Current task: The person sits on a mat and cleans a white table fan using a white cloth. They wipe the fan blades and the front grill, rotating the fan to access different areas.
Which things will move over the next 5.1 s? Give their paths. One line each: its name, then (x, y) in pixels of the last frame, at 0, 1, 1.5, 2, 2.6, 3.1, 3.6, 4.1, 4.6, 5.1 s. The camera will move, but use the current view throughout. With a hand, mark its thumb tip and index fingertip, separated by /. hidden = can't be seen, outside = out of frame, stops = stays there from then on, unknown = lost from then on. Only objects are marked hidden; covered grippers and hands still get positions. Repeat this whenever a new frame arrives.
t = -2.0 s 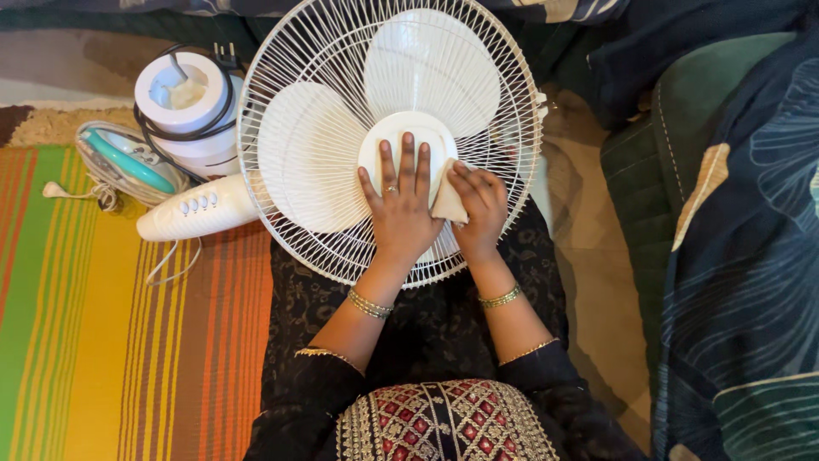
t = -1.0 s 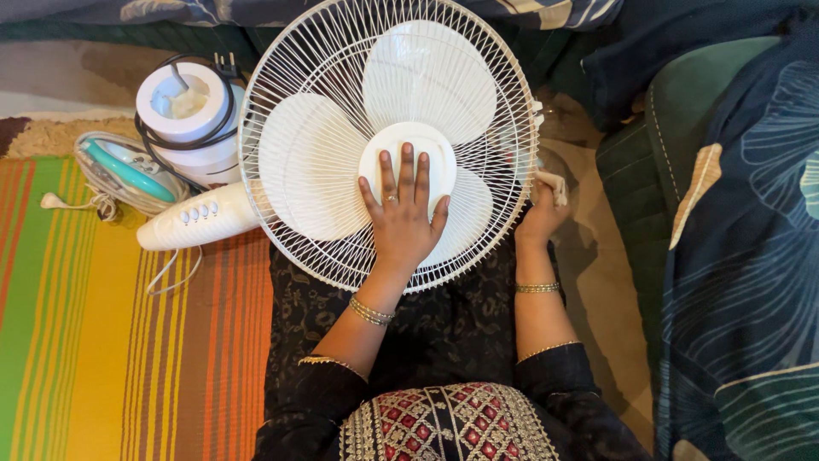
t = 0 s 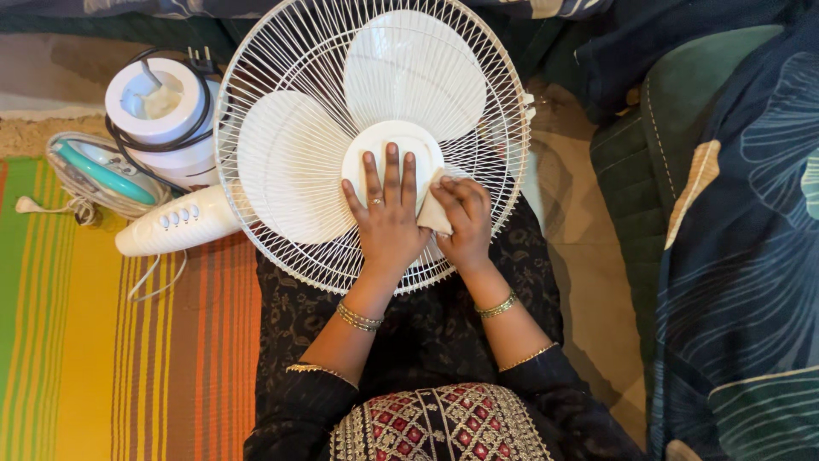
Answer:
white table fan: (375, 156) (379, 151) (382, 149) (383, 152) (383, 150) (381, 151) (380, 151) (378, 152) (381, 139) (381, 141)
small white cloth: (436, 207) (546, 178) (547, 177) (548, 180) (544, 178) (497, 194) (434, 202) (542, 188) (540, 173) (529, 174)
left hand: (430, 216)/(407, 153) (400, 204)/(381, 185) (410, 213)/(394, 186) (400, 205)/(377, 188) (402, 217)/(379, 184) (401, 221)/(379, 187) (401, 223)/(379, 190) (399, 223)/(378, 189) (401, 232)/(389, 201) (401, 234)/(388, 202)
right hand: (442, 216)/(436, 186) (530, 176)/(529, 178) (530, 175)/(529, 179) (532, 176)/(531, 176) (532, 174)/(530, 169) (494, 188)/(495, 176) (437, 207)/(434, 185) (527, 183)/(537, 179) (554, 171)/(547, 162) (531, 166)/(530, 162)

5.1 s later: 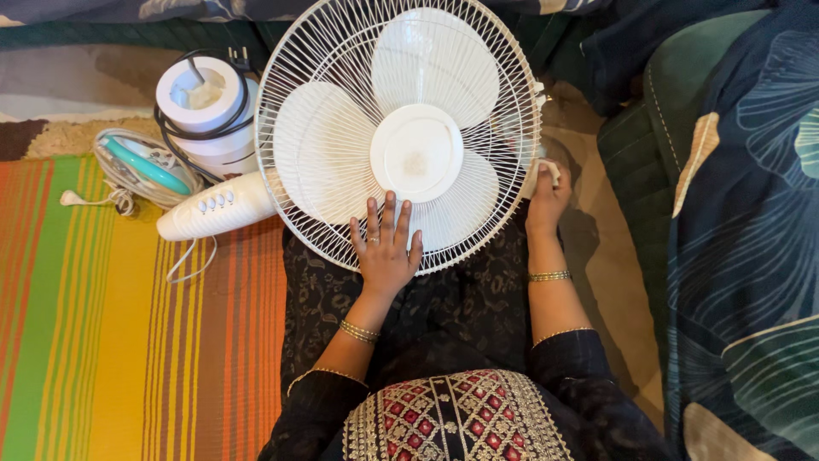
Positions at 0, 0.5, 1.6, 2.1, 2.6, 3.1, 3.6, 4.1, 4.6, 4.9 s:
white table fan: (399, 141) (399, 141) (401, 143) (401, 143) (409, 145) (404, 147) (411, 155) (409, 156) (396, 146) (396, 148)
small white cloth: (543, 174) (542, 173) (539, 178) (525, 183) (522, 184) (522, 188) (525, 194) (529, 193) (543, 180) (541, 180)
left hand: (417, 230)/(405, 200) (416, 230)/(405, 200) (418, 232)/(408, 201) (419, 233)/(407, 201) (421, 252)/(416, 225) (413, 261)/(411, 232) (407, 283)/(413, 255) (374, 265)/(323, 254) (372, 260)/(321, 250) (370, 259)/(321, 249)
right hand: (544, 166)/(543, 162) (544, 164)/(540, 161) (548, 170)/(540, 170) (526, 182)/(526, 176) (510, 195)/(528, 173) (513, 195)/(526, 175) (524, 204)/(529, 184) (529, 199)/(531, 184) (538, 182)/(539, 171) (540, 175)/(536, 168)

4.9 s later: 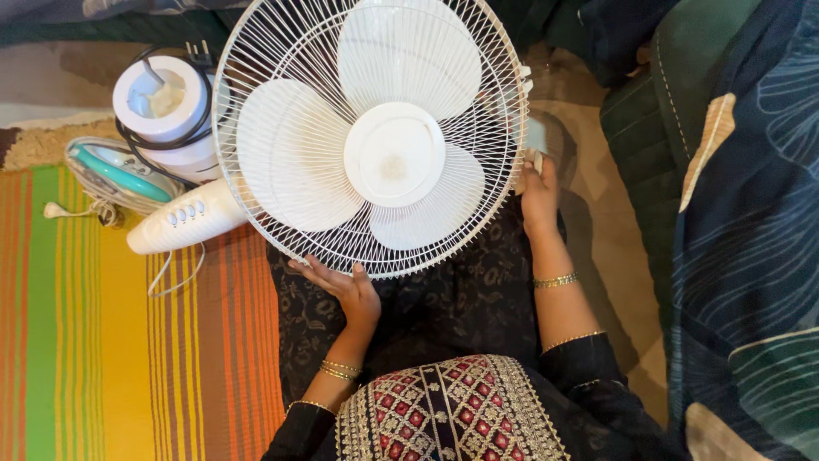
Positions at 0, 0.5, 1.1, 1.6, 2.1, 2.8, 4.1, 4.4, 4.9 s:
white table fan: (375, 143) (375, 145) (414, 141) (396, 140) (385, 133) (385, 146) (392, 163) stops
small white cloth: (530, 166) (525, 171) (581, 191) (547, 212) (564, 208) (569, 193) (559, 211) (546, 206) (544, 210)
left hand: (356, 262)/(304, 255) (298, 235)/(255, 221) (298, 196)/(255, 184) (280, 220)/(253, 205) (296, 242)/(267, 224) (415, 147)/(393, 96) (459, 198)/(429, 141) stops
right hand: (529, 161)/(524, 154) (533, 141)/(522, 140) (573, 182)/(558, 175) (559, 184)/(548, 182) (580, 195)/(579, 182) (561, 194)/(570, 187) (564, 202)/(564, 198) (543, 198)/(549, 196) (545, 197)/(551, 195)

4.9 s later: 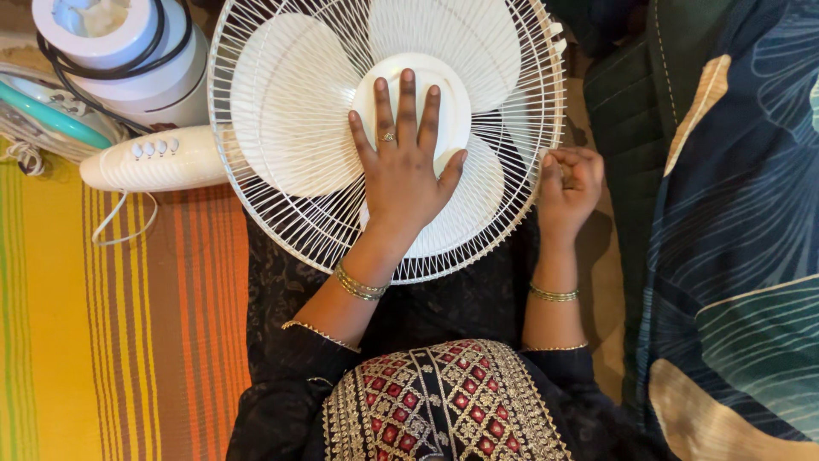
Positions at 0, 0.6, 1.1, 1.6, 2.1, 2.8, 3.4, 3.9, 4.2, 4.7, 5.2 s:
small white cloth: (543, 172) (496, 159) (482, 158) (485, 155) (525, 171) (549, 191) (549, 188) (537, 185) (528, 180) (478, 169) (505, 177)
right hand: (545, 158)/(550, 156) (482, 147)/(485, 139) (467, 156)/(485, 134) (478, 144)/(488, 142) (522, 155)/(531, 155) (553, 173)/(556, 163) (559, 179)/(563, 170) (532, 168)/(541, 170) (511, 165)/(527, 171) (464, 154)/(469, 152) (492, 163)/(498, 160)

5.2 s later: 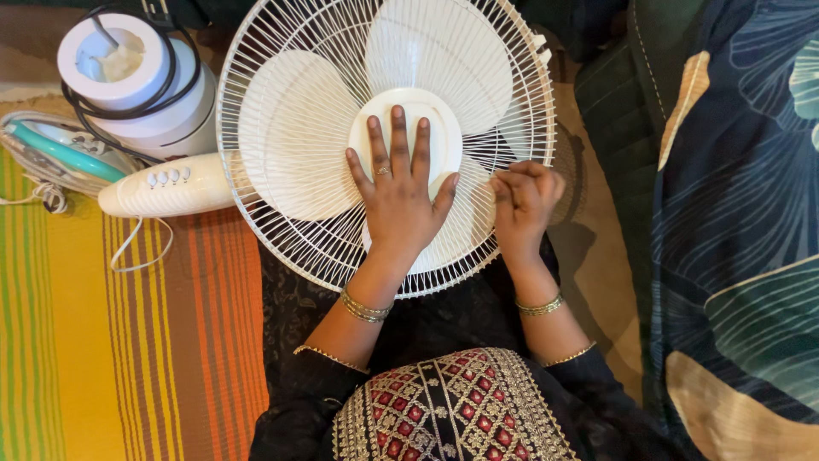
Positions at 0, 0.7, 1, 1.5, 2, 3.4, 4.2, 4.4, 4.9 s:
white table fan: (388, 138) (387, 140) (387, 140) (398, 128) (400, 130) (365, 138) (393, 144) (387, 136) (380, 132)
small white cloth: (507, 192) (552, 195) (553, 185) (562, 158) (567, 160) hidden hidden hidden hidden
left hand: (455, 174)/(423, 119) (366, 179)/(332, 144) (341, 178)/(318, 149) (282, 181)/(235, 169) (274, 197)/(244, 181) (265, 184)/(221, 163) (169, 232)/(180, 189) (203, 226)/(216, 188) (294, 183)/(287, 147)
right hand: (493, 179)/(499, 176) (542, 178)/(542, 179) (543, 169)/(543, 169) (552, 140)/(554, 141) (559, 145)/(561, 147) (534, 160)/(541, 180) (539, 179)/(546, 197) (535, 169)/(543, 189) (532, 168)/(538, 187)

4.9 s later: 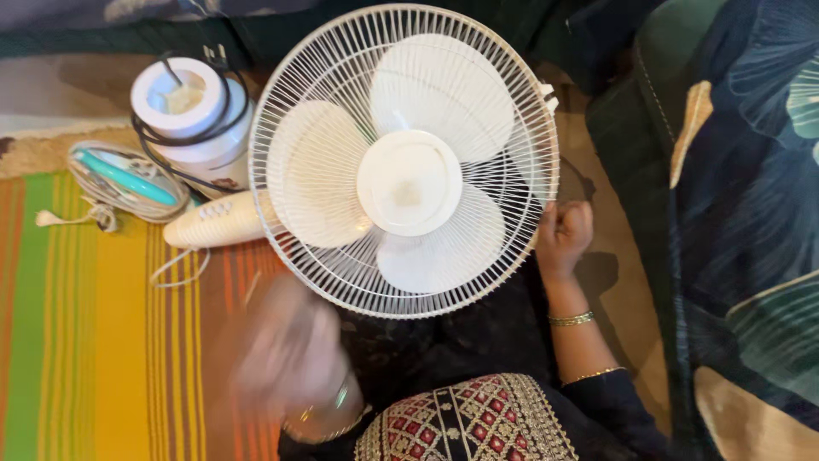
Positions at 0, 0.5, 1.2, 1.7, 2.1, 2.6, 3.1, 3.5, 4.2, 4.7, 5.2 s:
white table fan: (401, 170) (396, 178) (397, 180) (398, 180) (395, 182) (397, 184) (398, 181) (396, 180) (410, 152) (412, 161) (407, 160)
small white cloth: hidden (565, 221) (547, 227) (553, 230) (544, 232) (527, 243) (547, 238) (521, 231) (516, 205) (525, 198) (557, 188)
left hand: (322, 224)/(316, 190) (452, 209)/(433, 168) (453, 212)/(435, 171) (452, 214)/(436, 171) (453, 213)/(435, 170) (452, 214)/(435, 171) (454, 215)/(437, 173) (452, 213)/(435, 171) (486, 159)/(462, 113) (504, 165)/(476, 123) (503, 173)/(476, 129)
right hand: (549, 204)/(556, 222) (598, 208)/(595, 198) (555, 227)/(551, 207) (559, 218)/(553, 211) (550, 217)/(551, 210) (525, 232)/(536, 215) (542, 229)/(546, 222) (519, 223)/(518, 215) (509, 205)/(522, 173) (516, 196)/(534, 155) (553, 182)/(555, 168)

